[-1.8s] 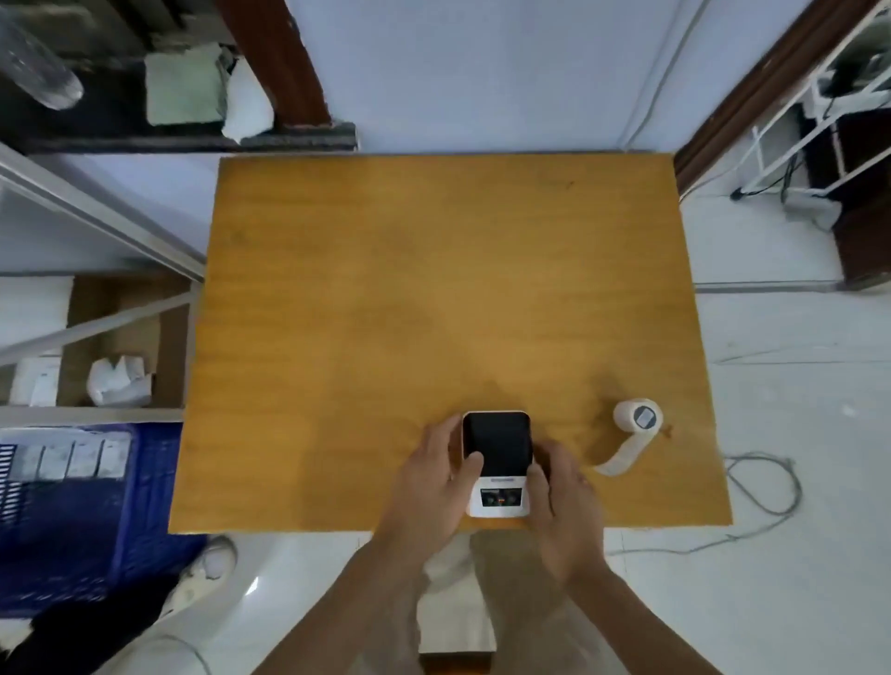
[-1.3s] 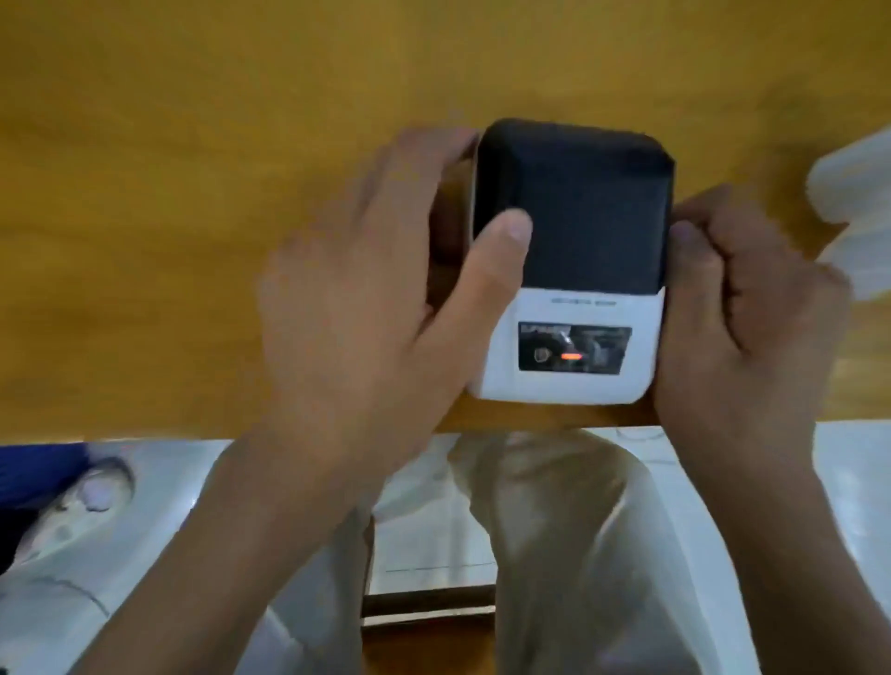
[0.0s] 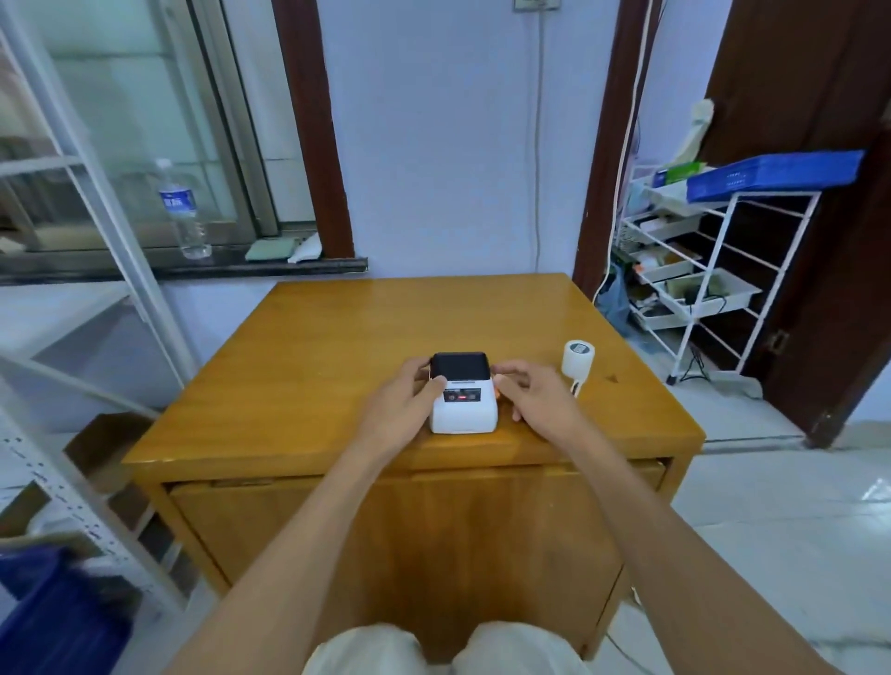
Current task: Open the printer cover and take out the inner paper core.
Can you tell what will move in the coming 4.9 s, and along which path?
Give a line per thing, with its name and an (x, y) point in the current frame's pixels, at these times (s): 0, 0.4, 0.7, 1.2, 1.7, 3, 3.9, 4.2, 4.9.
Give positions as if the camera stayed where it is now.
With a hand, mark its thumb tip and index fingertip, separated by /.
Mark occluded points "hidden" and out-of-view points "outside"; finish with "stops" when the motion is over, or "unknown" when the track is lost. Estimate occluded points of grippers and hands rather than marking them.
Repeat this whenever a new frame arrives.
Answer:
left hand: (437, 375)/(429, 356) (436, 375)/(430, 354) (440, 377)/(433, 351) (444, 379)/(433, 352) (443, 379)/(432, 354) (451, 379)/(432, 358) (456, 381)/(440, 363) (456, 379)/(449, 353) (454, 380)/(455, 375)
right hand: (500, 372)/(493, 367) (497, 388)/(490, 371) (499, 389)/(491, 370) (503, 389)/(491, 368) (499, 394)/(494, 388) (487, 369)/(497, 386) (487, 306)/(497, 388) (493, 309)/(502, 387) (472, 367)/(468, 366)

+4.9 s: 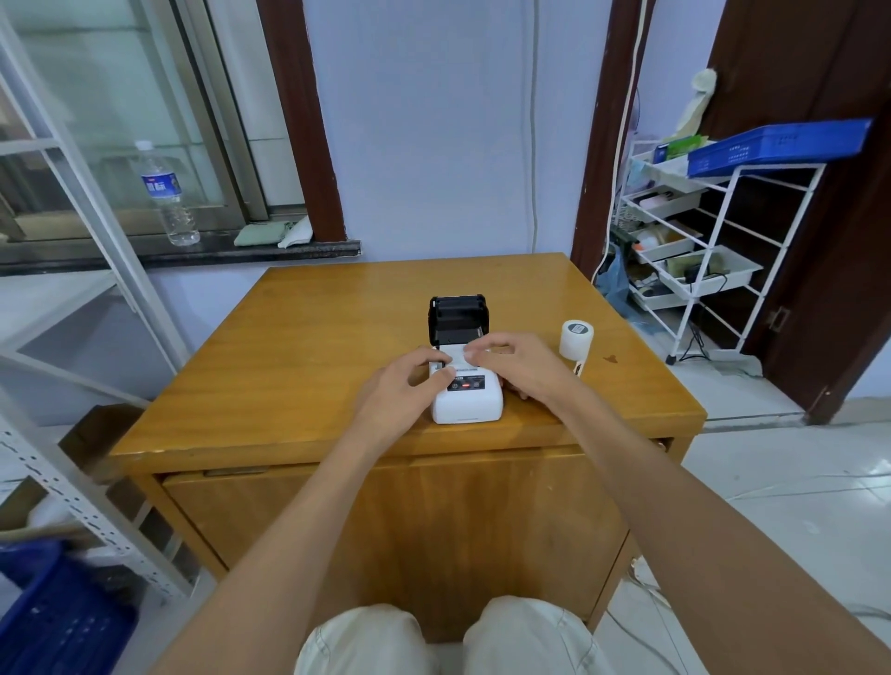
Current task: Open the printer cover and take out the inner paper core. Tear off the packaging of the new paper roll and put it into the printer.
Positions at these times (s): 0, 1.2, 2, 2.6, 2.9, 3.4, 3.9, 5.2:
small white paper core: (464, 360) (461, 364) (462, 363) (457, 360) (459, 358) (486, 331) (521, 338) (512, 352)
left hand: (448, 363)/(450, 358) (450, 363)/(450, 359) (446, 363)/(445, 352) (448, 363)/(446, 353) (450, 362)/(442, 342) (452, 362)/(442, 340) (450, 360)/(420, 336) (447, 360)/(419, 338)
right hand: (467, 349)/(463, 349) (465, 365)/(465, 365) (468, 352)/(464, 359) (463, 358)/(466, 364) (466, 347)/(466, 359) (497, 323)/(494, 334) (516, 343)/(517, 329) (557, 312)/(604, 303)

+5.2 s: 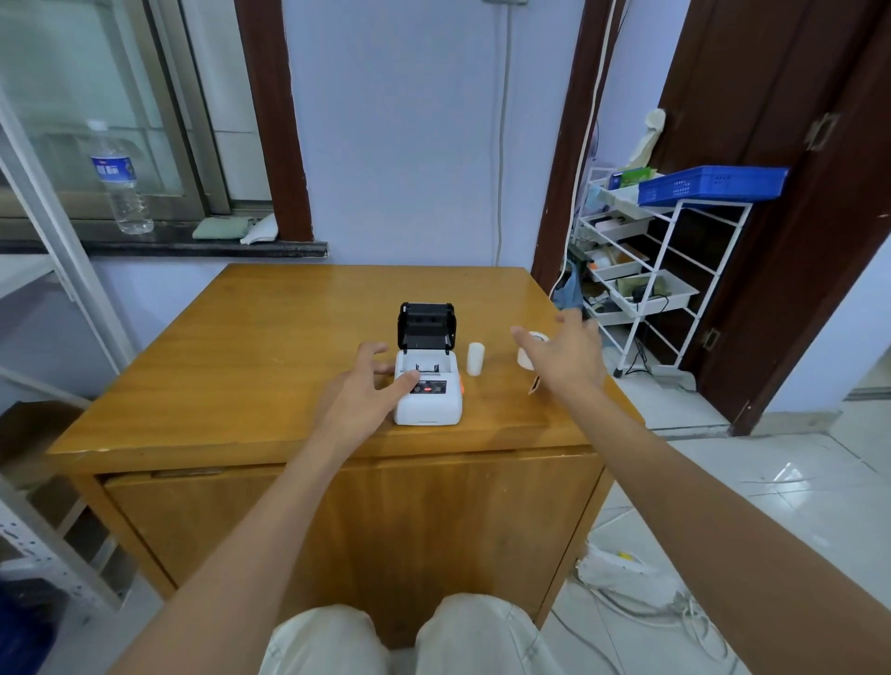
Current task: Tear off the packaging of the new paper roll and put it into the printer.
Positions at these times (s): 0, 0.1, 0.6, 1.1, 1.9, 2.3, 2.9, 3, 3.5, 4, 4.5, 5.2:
white label paper roll: (530, 351) (533, 347) (535, 347) (508, 356) (416, 498) (397, 496) (410, 474) (424, 479) (449, 505) (442, 498) (434, 492) (454, 334)
left hand: (413, 364)/(386, 342) (413, 365)/(386, 343) (414, 363)/(386, 341) (400, 359)/(373, 336) (420, 492)/(417, 477) (400, 490)/(392, 470) (406, 465)/(414, 454) (414, 471)/(430, 461) (431, 491)/(462, 485) (418, 479)/(457, 474) (410, 480)/(432, 476) (413, 374)/(418, 360)
right hand: (517, 323)/(560, 317) (512, 342)/(558, 334) (517, 348)/(549, 350) (492, 360)/(509, 350) (429, 520)/(440, 458) (474, 501)/(477, 507) (451, 490)/(441, 455) (452, 491)/(442, 434) (452, 526)/(444, 483) (437, 580)/(436, 483) (432, 508)/(427, 479) (456, 334)/(455, 339)

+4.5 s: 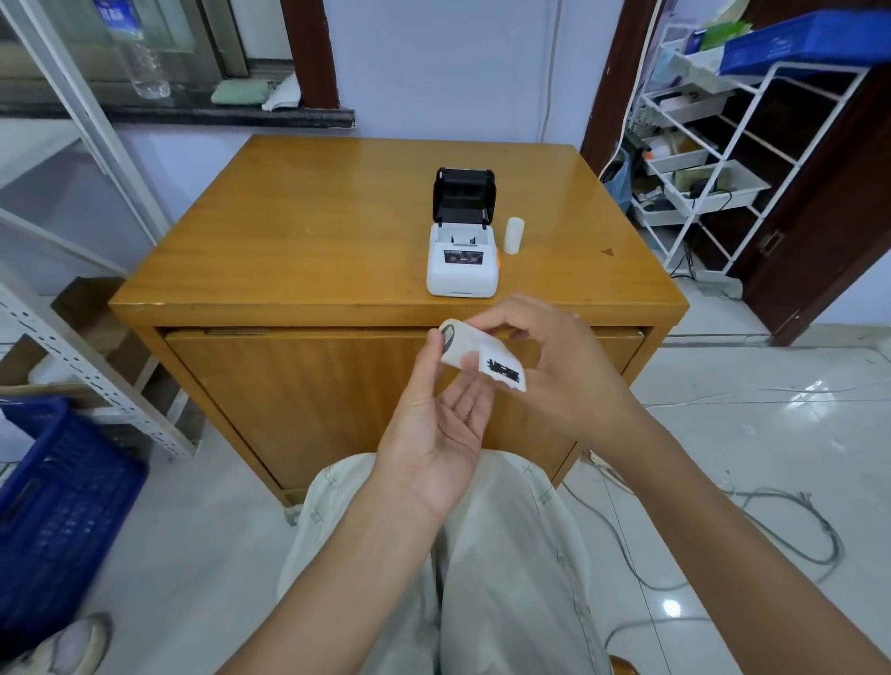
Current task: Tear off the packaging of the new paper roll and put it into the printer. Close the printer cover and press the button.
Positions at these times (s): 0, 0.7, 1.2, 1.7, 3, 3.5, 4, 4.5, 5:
white label paper roll: (469, 347) (496, 204) (469, 216) (465, 236) (457, 234) (458, 231) (459, 228) hidden hidden
left hand: (447, 333)/(467, 336) (449, 243)/(455, 229) (457, 243)/(444, 236) (456, 242)/(436, 237) (457, 243)/(430, 224) (458, 239)/(423, 227) stops
right hand: (467, 361)/(463, 335) (496, 200)/(496, 205) (471, 213)/(469, 209) (466, 226)/(451, 216) (474, 234)/(462, 236) (487, 261)/(472, 242) (489, 162)/(470, 142) (476, 208)/(461, 216) (460, 228)/(442, 220)

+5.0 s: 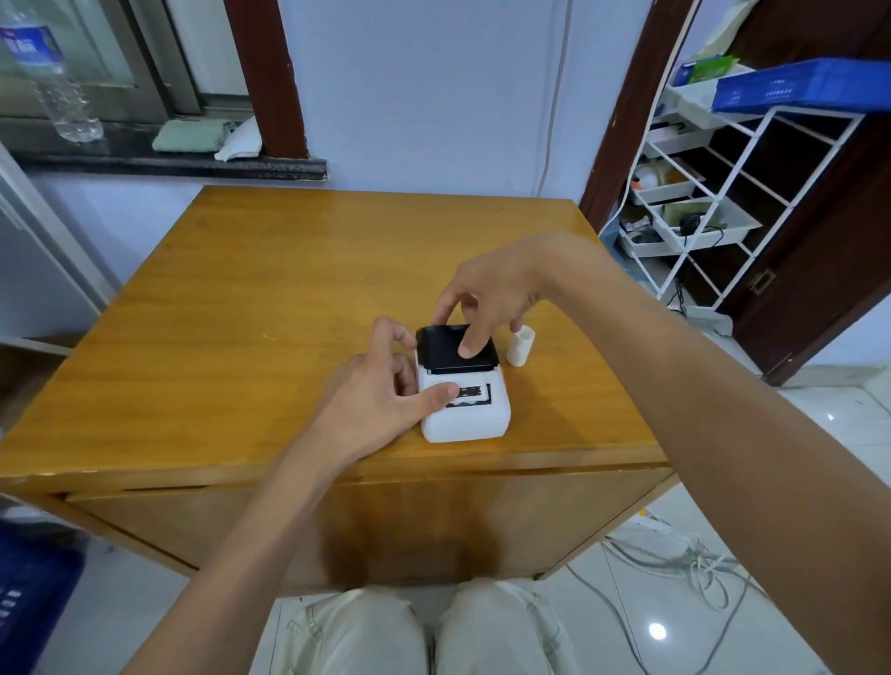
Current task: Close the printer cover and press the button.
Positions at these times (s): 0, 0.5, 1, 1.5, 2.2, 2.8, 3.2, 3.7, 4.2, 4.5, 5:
left hand: (458, 385)/(410, 349) (465, 391)/(420, 326) (467, 402)/(425, 325) (466, 403)/(425, 327) (443, 384)/(426, 319) (448, 390)/(424, 321) (447, 382)/(423, 318) stops
right hand: (458, 352)/(433, 330) (459, 360)/(440, 332) (459, 352)/(437, 323) (461, 360)/(443, 315) (491, 386)/(492, 347) (487, 387)/(477, 330) (482, 381)/(488, 319) stops

